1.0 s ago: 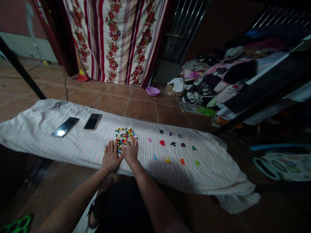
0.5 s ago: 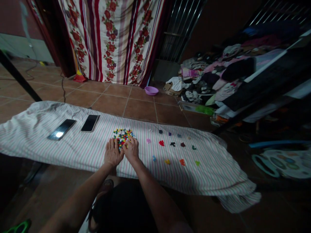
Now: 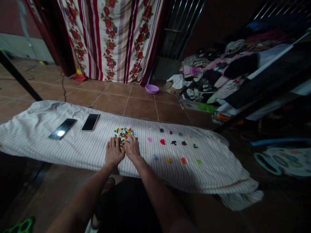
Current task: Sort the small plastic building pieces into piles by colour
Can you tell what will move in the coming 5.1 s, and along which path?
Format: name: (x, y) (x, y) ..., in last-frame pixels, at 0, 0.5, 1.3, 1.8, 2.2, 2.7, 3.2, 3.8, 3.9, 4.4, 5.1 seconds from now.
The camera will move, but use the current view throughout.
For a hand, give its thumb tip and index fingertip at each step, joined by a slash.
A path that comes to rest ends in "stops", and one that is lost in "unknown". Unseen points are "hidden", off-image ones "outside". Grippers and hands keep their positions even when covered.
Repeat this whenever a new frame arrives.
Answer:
small dark grey building piece: hidden hidden (157, 135) (164, 133) (163, 132) hidden hidden hidden hidden hidden hidden
right hand: (125, 146)/(122, 144) (124, 146)/(122, 145) (157, 137)/(155, 134) (166, 135)/(164, 133) (164, 134)/(162, 133) (154, 131)/(151, 131) (126, 139)/(124, 139) (123, 144)/(120, 144) (123, 144)/(121, 144) (121, 145)/(120, 146) (122, 146)/(121, 147)

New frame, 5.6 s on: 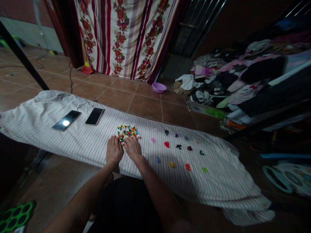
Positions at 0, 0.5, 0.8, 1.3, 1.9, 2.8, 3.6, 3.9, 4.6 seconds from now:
small dark grey building piece: hidden hidden (134, 137) (155, 132) (169, 135) (169, 133) hidden hidden hidden
left hand: (119, 144)/(119, 138) (121, 145)/(122, 139) (122, 145)/(121, 139) (122, 144)/(120, 138) (122, 144)/(120, 138) (118, 144)/(118, 137) (114, 144)/(115, 140) (113, 142)/(114, 139) (108, 142)/(110, 139)
right hand: (125, 143)/(122, 142) (126, 141)/(125, 141) (134, 140)/(132, 138) (155, 135)/(153, 133) (171, 136)/(169, 135) (171, 136)/(168, 132) (122, 143)/(119, 142) (121, 142)/(118, 141) (119, 141)/(118, 141)

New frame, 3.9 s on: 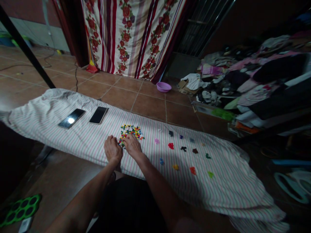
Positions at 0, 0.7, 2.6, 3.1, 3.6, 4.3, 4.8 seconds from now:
small tan building piece: hidden hidden (177, 141) (188, 142) (199, 144) (196, 143) (196, 142)
left hand: (116, 142)/(117, 139) (111, 142)/(114, 138) (128, 148)/(122, 137) (127, 149)/(125, 137) (127, 149)/(124, 137) (127, 148)/(124, 137) (120, 145)/(120, 137)
right hand: (124, 142)/(121, 141) (122, 141)/(121, 140) (177, 141)/(175, 139) unknown

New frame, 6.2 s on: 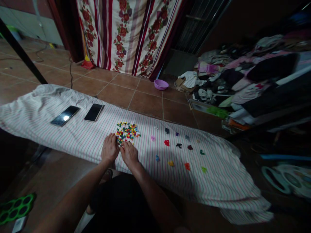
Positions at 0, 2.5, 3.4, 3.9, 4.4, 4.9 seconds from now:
right hand: (121, 147)/(121, 146) (173, 133)/(172, 132) (171, 134)/(168, 131) (171, 134)/(170, 131) (153, 132)/(149, 130) (122, 137)/(118, 135)

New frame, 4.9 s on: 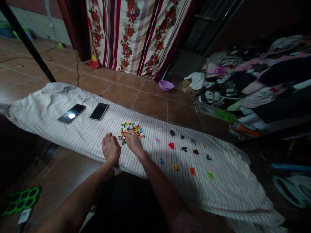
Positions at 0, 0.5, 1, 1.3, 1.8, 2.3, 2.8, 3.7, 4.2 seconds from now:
small dark grey building piece: hidden hidden hidden hidden (137, 134) (149, 135) (166, 134) (175, 133) (174, 133)
right hand: (126, 137)/(122, 135) (123, 136)/(120, 136) (124, 136)/(122, 135) (127, 135)/(124, 134) (137, 135)/(135, 135) (150, 137)/(147, 135) (168, 137)/(164, 134) (177, 134)/(172, 131) (176, 135)/(172, 131)

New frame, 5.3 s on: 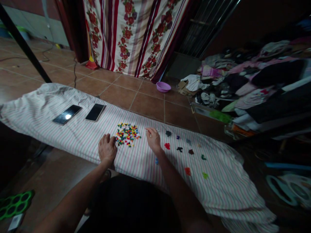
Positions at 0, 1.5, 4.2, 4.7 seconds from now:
right hand: (148, 132)/(144, 129) (120, 136)/(118, 135) (173, 140)/(171, 128) unknown

